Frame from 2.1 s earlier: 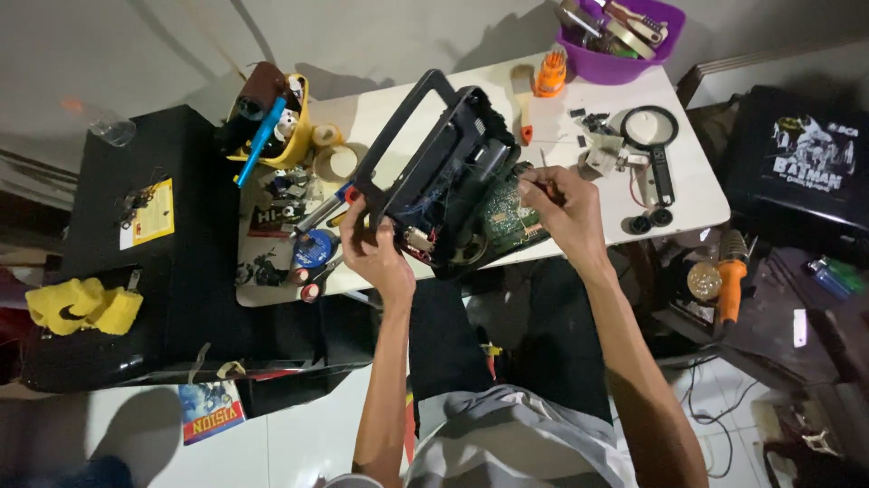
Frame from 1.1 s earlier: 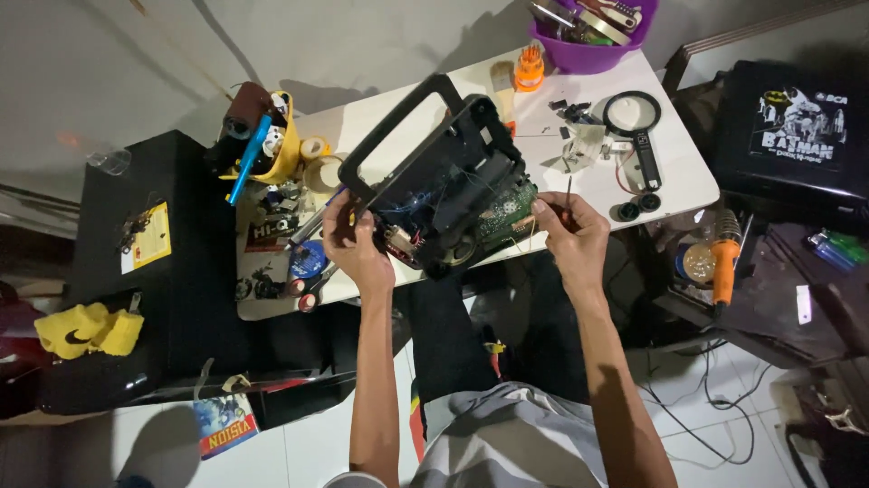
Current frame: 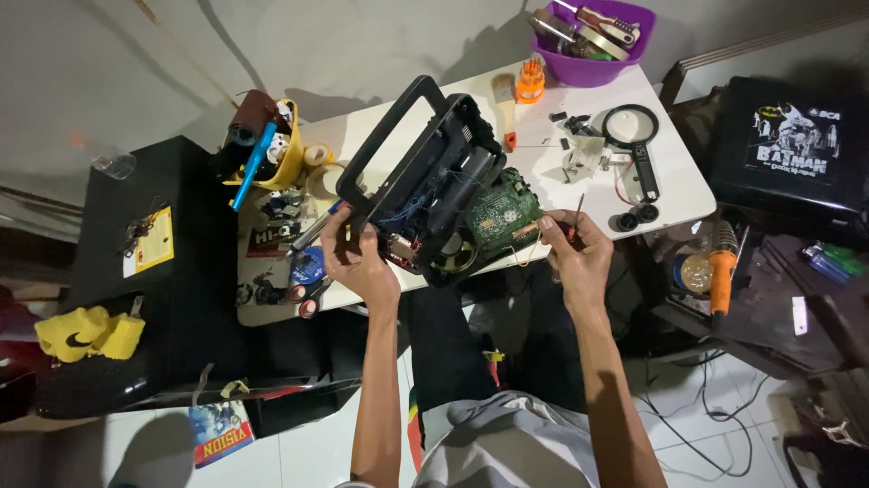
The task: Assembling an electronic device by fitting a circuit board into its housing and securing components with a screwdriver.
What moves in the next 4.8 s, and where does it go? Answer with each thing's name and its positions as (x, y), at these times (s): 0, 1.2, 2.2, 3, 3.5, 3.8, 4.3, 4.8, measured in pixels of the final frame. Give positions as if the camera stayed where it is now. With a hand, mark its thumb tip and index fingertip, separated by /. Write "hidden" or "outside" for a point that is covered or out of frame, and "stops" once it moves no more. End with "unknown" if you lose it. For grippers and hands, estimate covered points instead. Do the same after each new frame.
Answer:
black radio housing half with carry handle: (422, 179) (438, 211) (453, 209) (457, 160) (450, 142) (442, 134) (439, 140) (449, 146)
radio housing half with green circuit board and speaker: (485, 226) (485, 226) (485, 226) (485, 226) (480, 223) (468, 221) (458, 220) (467, 228)
small red-handled screwdriver: (574, 225) (510, 185) (514, 186) (569, 208) (551, 233) (551, 234) (543, 229) (551, 230)
left hand: (369, 226)/(346, 212) (403, 259)/(383, 248) (415, 259)/(393, 241) (396, 193)/(384, 177) (389, 162)/(377, 141) (377, 151)/(369, 130) (381, 158)/(375, 142) (390, 162)/(393, 152)
right hand: (543, 219)/(547, 219) (478, 187)/(483, 183) (493, 177)/(496, 178) (551, 197)/(549, 195) (539, 230)/(537, 230) (540, 225)/(537, 228) (531, 217)/(533, 224) (538, 219)/(540, 224)

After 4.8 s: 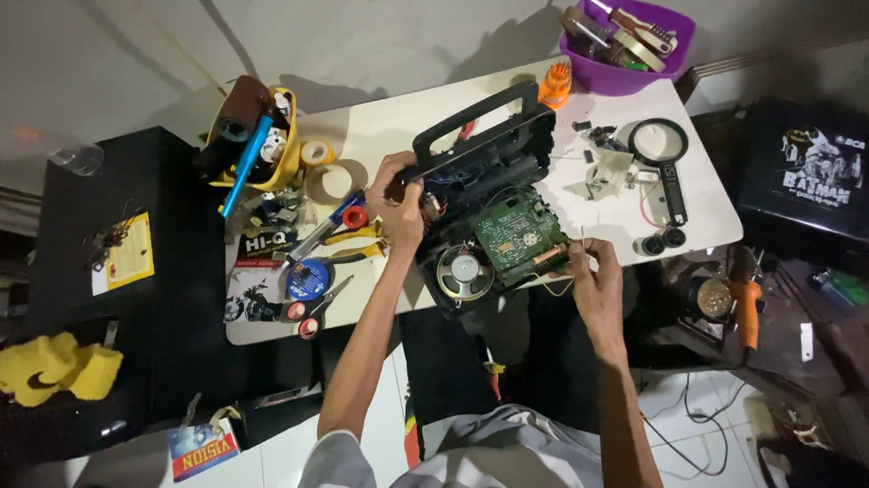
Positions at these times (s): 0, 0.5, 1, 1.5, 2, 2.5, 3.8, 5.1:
black radio housing half with carry handle: (485, 160) (488, 159) (489, 161) (485, 166) (490, 171) (496, 181) (488, 181) (503, 208)
radio housing half with green circuit board and speaker: (497, 249) (501, 251) (501, 251) (516, 246) (520, 244) (519, 241) (515, 252) (529, 283)
small red-handled screwdriver: (587, 255) (585, 270) hidden hidden hidden hidden hidden (593, 211)
thin yellow wire: (557, 290) (548, 299) hidden hidden hidden hidden hidden (570, 269)
left hand: (416, 174)/(421, 163) (419, 173)/(425, 155) (421, 170)/(433, 174) (419, 173)/(430, 171) (421, 179)/(427, 167) (425, 201)/(423, 170) (415, 197)/(422, 176) (427, 213)/(432, 182)
right hand: (574, 243)/(572, 245) (566, 264)/(566, 263) (501, 311)/(502, 300) (520, 295)/(524, 297) (512, 289)/(523, 285) (509, 293)/(517, 286) (511, 290)/(519, 269) (555, 210)/(561, 198)

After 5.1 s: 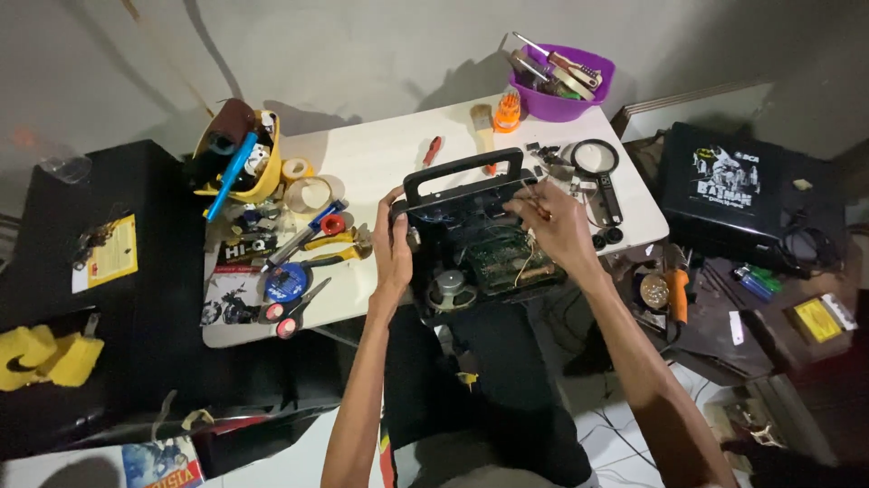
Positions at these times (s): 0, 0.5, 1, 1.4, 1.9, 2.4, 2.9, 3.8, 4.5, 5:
black radio housing half with carry handle: (464, 206) (466, 203) (468, 203) (478, 194) (437, 189) (448, 196) (451, 201) stops
small red-handled screwdriver: (540, 209) (541, 206) (540, 208) (547, 203) (540, 208) (530, 202) (532, 200) (521, 206) stops
left hand: (399, 210)/(403, 185) (399, 209)/(411, 198) (406, 221)/(417, 198) (441, 215)/(422, 173) (450, 183)/(446, 145) (473, 181)/(468, 171) (479, 193)/(473, 180) stops
right hand: (509, 208)/(514, 199) (514, 200)/(517, 202) (507, 206)/(512, 197) (508, 208)/(517, 202) (509, 209)/(512, 201) (498, 205)/(503, 196) stops

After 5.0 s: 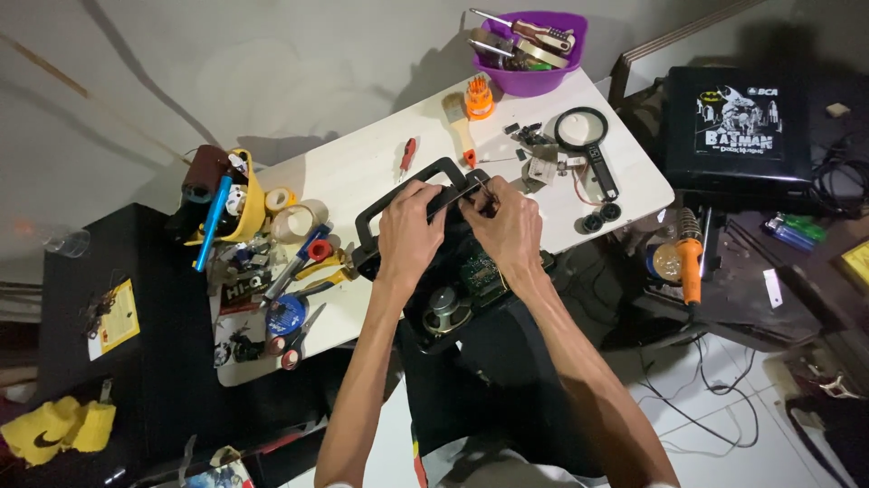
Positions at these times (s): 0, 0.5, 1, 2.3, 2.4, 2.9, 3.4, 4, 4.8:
small red-handled screwdriver: (490, 202) (490, 204) (573, 254) (799, 261) (783, 248) (487, 213) (505, 223) (493, 210) (487, 204)
thin yellow wire: (500, 275) (501, 277) (503, 255) (503, 255) (503, 255) (503, 255) (503, 255) (500, 272) (501, 280)
left hand: (444, 203)/(444, 190) (445, 205)/(444, 191) (453, 205)/(438, 192) (453, 204)/(438, 193) (453, 202)/(437, 193) (452, 203)/(440, 189) (434, 206)/(428, 179) (442, 215)/(438, 212) (445, 202)/(447, 197)
right hand: (462, 208)/(480, 208) (463, 205)/(478, 208) (538, 240)/(557, 238) (789, 235)/(782, 237) (773, 211)/(773, 210) (471, 227)/(486, 222) (485, 238)/(518, 254) (469, 214)/(481, 222) (459, 205)/(454, 196)

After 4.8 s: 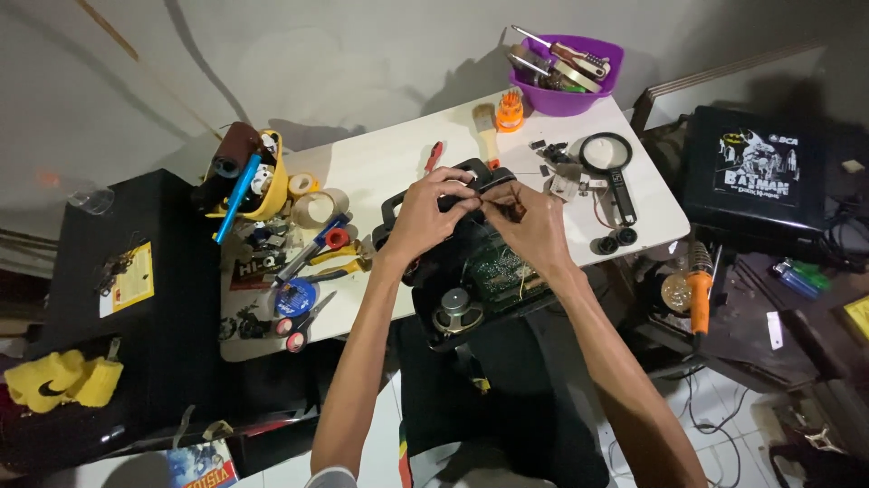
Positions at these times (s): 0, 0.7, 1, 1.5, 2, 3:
right hand: (487, 206)/(483, 196) (507, 214)/(492, 206) (504, 220)/(494, 201) (513, 220)/(502, 207) stops

